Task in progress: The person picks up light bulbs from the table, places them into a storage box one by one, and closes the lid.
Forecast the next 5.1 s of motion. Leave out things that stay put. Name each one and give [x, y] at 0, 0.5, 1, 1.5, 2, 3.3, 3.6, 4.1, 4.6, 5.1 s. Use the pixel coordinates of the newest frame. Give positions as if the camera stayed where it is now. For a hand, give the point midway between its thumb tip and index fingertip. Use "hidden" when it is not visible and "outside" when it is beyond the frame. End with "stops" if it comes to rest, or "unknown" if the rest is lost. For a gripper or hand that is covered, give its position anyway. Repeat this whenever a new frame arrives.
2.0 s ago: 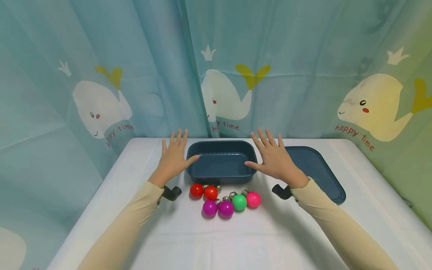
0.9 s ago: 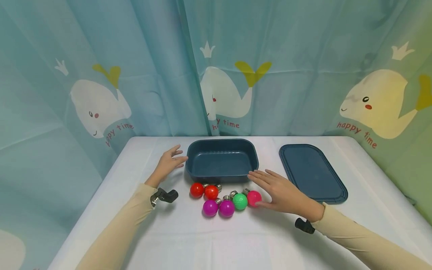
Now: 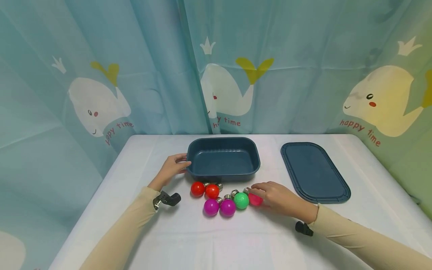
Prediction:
pink light bulb: [255, 199] [256, 198] [260, 191] [264, 174] [256, 150] [213, 143] [209, 146] [207, 149] [205, 152] [203, 153]
right hand: [253, 200] [255, 198] [263, 193] [267, 176] [259, 153] [214, 143] [209, 148] [207, 150] [205, 152] [203, 153]

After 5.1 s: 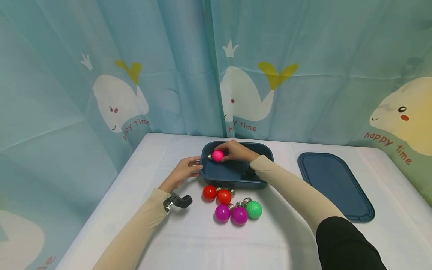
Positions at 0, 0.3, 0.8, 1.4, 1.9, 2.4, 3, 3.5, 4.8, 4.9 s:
right hand: [217, 156] [218, 156] [221, 156] [227, 151] [240, 161] [251, 185] [254, 203] [255, 210] [260, 211] [260, 211]

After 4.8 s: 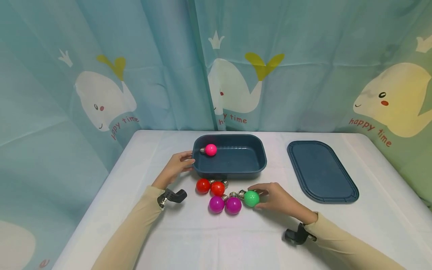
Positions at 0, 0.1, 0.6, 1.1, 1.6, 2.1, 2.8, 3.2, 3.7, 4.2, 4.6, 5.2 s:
green light bulb: [250, 198] [251, 198] [257, 190] [264, 164] [254, 139] [239, 135] [230, 141] [228, 145] stops
right hand: [252, 201] [253, 200] [259, 191] [265, 165] [256, 140] [240, 135] [232, 141] [229, 145] [229, 149] [227, 150] [227, 149] [236, 143]

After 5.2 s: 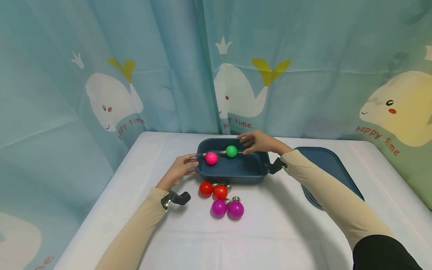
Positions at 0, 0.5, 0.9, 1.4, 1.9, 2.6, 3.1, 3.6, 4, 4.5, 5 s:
purple light bulb: [236, 209] [236, 209] [236, 209] [236, 209] [236, 209] [237, 209] [239, 209] [242, 208] [246, 206] [254, 197] [262, 183]
right hand: [241, 146] [244, 157] [244, 181] [239, 199] [235, 203] [236, 205] [240, 204] [246, 204] [250, 201] [259, 193] [267, 180]

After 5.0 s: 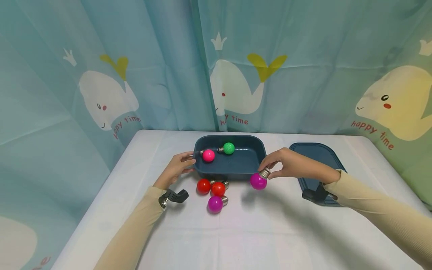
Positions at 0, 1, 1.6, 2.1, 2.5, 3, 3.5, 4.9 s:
purple light bulb: [259, 180] [243, 153] [228, 150] [220, 154] [216, 158] [215, 163] [214, 163] [212, 167]
right hand: [264, 177] [247, 148] [232, 145] [222, 150] [219, 154] [218, 157] [217, 157] [216, 165]

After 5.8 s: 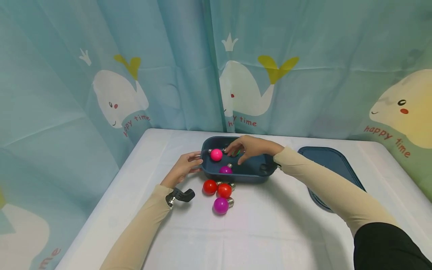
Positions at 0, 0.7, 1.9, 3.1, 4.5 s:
purple light bulb: [221, 205] [221, 205] [221, 205] [226, 210] [238, 188]
right hand: [231, 159] [245, 165] [231, 202] [230, 209] [245, 187]

